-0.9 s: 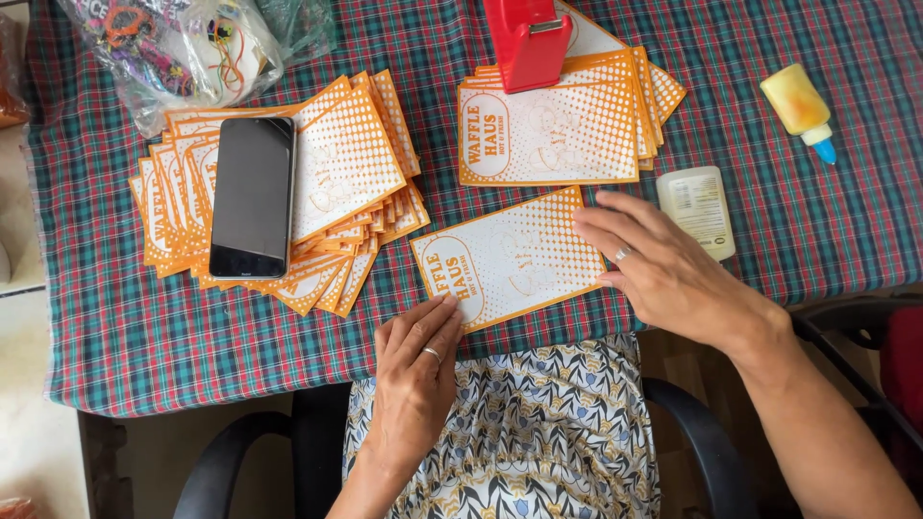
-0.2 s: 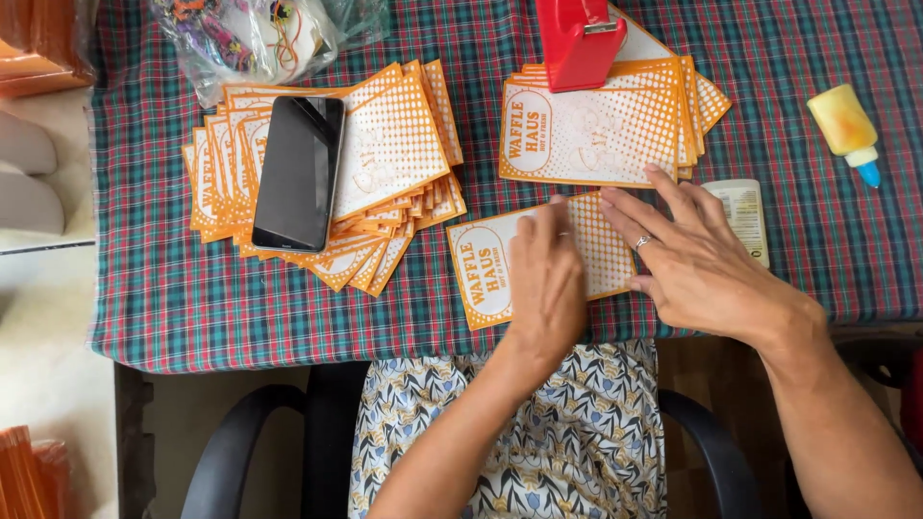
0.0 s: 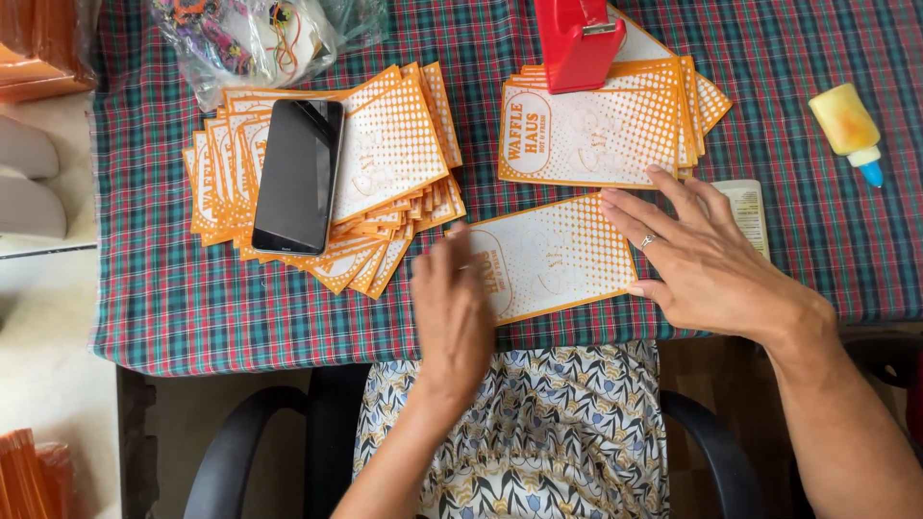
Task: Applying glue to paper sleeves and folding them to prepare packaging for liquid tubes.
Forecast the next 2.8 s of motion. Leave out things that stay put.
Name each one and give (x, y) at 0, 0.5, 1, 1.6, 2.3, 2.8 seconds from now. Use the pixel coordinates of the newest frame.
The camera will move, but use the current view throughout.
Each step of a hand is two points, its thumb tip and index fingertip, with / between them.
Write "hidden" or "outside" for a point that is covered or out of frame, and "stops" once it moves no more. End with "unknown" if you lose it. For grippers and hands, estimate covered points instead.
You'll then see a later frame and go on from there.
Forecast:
orange and white paper sleeve: (545, 259) (539, 259) (534, 323) (347, 156) (362, 150) (362, 150)
black smartphone: (298, 176) (298, 176) (302, 174) (217, 182) (318, 187) (319, 184)
left hand: (460, 278)/(471, 240) (445, 275)/(430, 237) (357, 229)/(276, 185) (183, 217)/(178, 210) (382, 225)/(331, 198) (469, 246)/(466, 226)
right hand: (637, 289)/(605, 203) (622, 291)/(597, 240) (606, 340)/(544, 327) (392, 214)/(346, 166) (608, 187)/(588, 171) (602, 185)/(584, 167)

